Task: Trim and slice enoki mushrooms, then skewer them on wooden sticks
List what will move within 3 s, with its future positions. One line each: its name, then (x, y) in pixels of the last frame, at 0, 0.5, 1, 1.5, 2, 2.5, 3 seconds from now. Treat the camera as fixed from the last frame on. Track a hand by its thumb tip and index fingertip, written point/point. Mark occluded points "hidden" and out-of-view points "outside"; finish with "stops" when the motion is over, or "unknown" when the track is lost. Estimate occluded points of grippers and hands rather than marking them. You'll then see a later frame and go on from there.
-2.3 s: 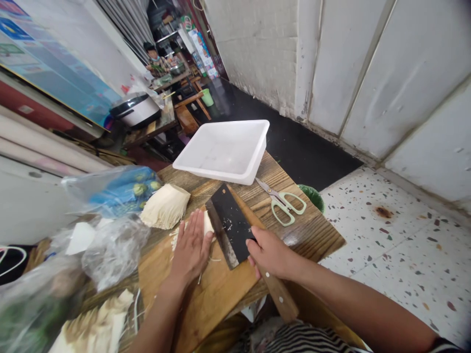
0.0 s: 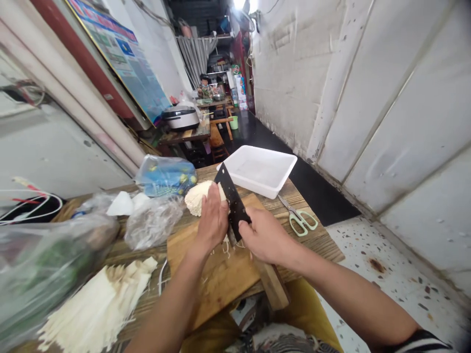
cleaver with wooden handle: (240, 221) (204, 251) (250, 239) (280, 239) (279, 225) (266, 209) (258, 209)
flat slice of enoki mushrooms: (220, 196) (183, 227) (184, 238) (199, 250) (199, 250) (199, 250) hidden
fan-shaped slice of enoki mushrooms: hidden (218, 226) (218, 226) (241, 223) (243, 229) (237, 201) (226, 227)
left hand: (224, 201)/(217, 182) (188, 233)/(183, 214) (199, 241)/(193, 226) (229, 233)/(231, 220) (233, 229)/(233, 225) (215, 199)/(216, 197) (201, 209)/(201, 214)
right hand: (240, 224)/(240, 228) (206, 257)/(204, 258) (255, 243)/(255, 244) (286, 245)/(290, 250) (290, 238)/(290, 242) (278, 229)/(276, 226) (267, 219)/(266, 217)

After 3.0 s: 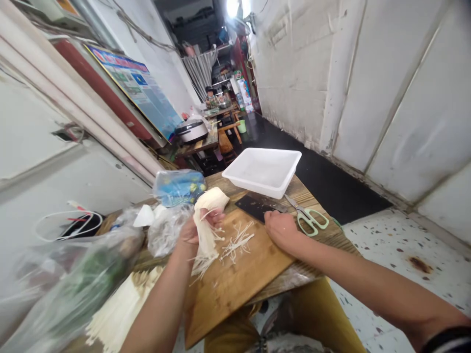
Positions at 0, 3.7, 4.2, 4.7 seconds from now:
bundle of wooden skewers: hidden (105, 230) (111, 210) (151, 205)
fan-shaped slice of enoki mushrooms: (206, 235) hidden hidden (233, 230)
left hand: (203, 216)/(205, 220) (105, 234)/(100, 237) (111, 214)/(114, 213) (144, 205)/(153, 206)

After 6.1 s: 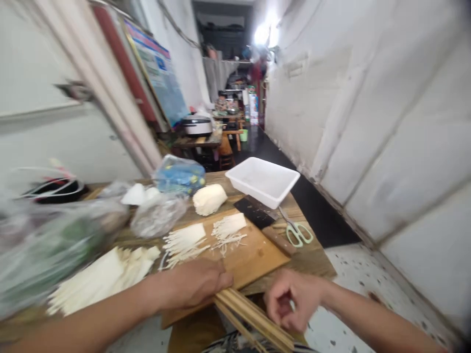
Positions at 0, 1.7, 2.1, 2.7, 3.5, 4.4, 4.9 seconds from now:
cleaver with wooden handle: (263, 223) (263, 223) (263, 223) (248, 219) (250, 204) stops
bundle of wooden skewers: (239, 309) hidden (186, 290) (198, 278) (221, 275) (284, 237) (280, 240)
right hand: (280, 329)/(278, 325) (292, 225)/(292, 229) (270, 249)/(270, 244) (265, 244)/(268, 240) (291, 230)/(295, 227) (300, 258)/(295, 242) (290, 254)/(287, 239)

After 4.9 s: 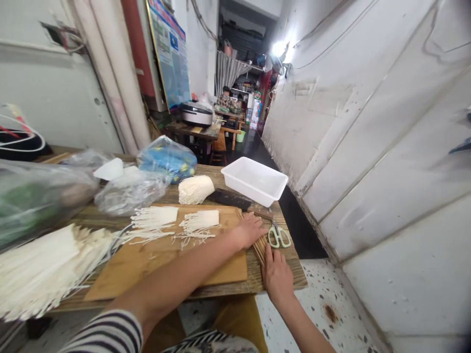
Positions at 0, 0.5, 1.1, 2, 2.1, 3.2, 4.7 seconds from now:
bundle of wooden skewers: (261, 245) (254, 243) (251, 242) stops
fan-shaped slice of enoki mushrooms: (200, 222) (200, 222) (200, 222) (201, 219) (199, 213) (154, 246) (164, 247)
left hand: (253, 239)/(266, 231) (159, 290)/(163, 264) (157, 258)/(166, 254) (211, 219)/(205, 215) (207, 212)/(201, 210) (155, 239)/(161, 234) (167, 241)/(172, 235)
right hand: (267, 260)/(268, 245) (260, 259)/(260, 256) (261, 253)/(260, 253) (244, 281)/(243, 259) (247, 274)/(243, 259) (238, 260)/(219, 251) (248, 263)/(230, 253)

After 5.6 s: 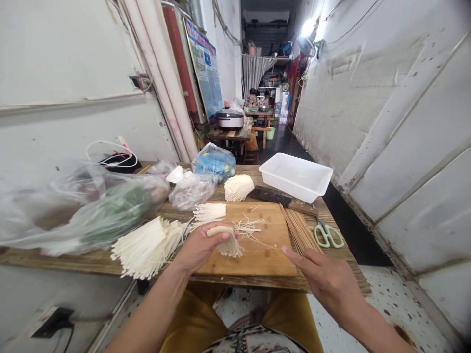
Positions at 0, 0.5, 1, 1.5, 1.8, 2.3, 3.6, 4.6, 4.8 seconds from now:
single wooden skewer: (271, 246) (273, 247) (271, 246) (272, 255) (272, 261) (270, 260) (269, 247) (304, 236) (295, 243)
fan-shaped slice of enoki mushrooms: (226, 239) (231, 243) (239, 247) (245, 256) (250, 266) (251, 266) (254, 262) (288, 235) (280, 244)
small tuft of enoki strands: hidden hidden hidden hidden hidden hidden (240, 227) (253, 221) (255, 226)
left hand: (230, 234)/(233, 230) (235, 238)/(238, 235) (247, 245)/(250, 241) (247, 255)/(251, 244) (251, 264)/(256, 254) (254, 262)/(259, 253) (257, 252)/(260, 250) (256, 231)/(256, 233) (256, 222)/(257, 222)
right hand: (308, 262)/(285, 250) (307, 259)/(285, 248) (298, 256)/(280, 249) (302, 262)/(282, 254) (302, 270)/(281, 260) (295, 268)/(277, 259) (273, 255)/(269, 253) (305, 245)/(298, 235) (297, 253)/(289, 242)

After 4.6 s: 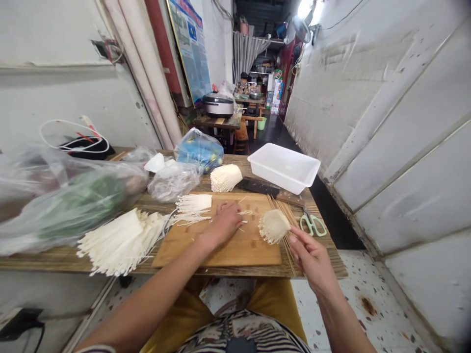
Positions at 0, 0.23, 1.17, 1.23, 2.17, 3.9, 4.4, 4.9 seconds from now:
single wooden skewer: (289, 227) (280, 234) (267, 234) (267, 234) (268, 233) hidden (272, 227) (260, 232)
fan-shaped slice of enoki mushrooms: (274, 226) (266, 235) (255, 236) (255, 236) (255, 235) hidden (255, 228) (246, 236)
small tuft of enoki strands: (239, 213) (241, 218) (234, 222) (234, 222) (238, 225) hidden (237, 224) (233, 230)
left hand: (243, 222)/(243, 224) (243, 213)/(244, 214) (241, 209)/(240, 207) (242, 208)/(240, 207) (250, 215)/(247, 213) (217, 220)/(222, 217) (214, 213)/(215, 213) (220, 208)/(221, 205)
right hand: (290, 236)/(284, 226) (282, 244)/(275, 233) (271, 244)/(261, 232) stops

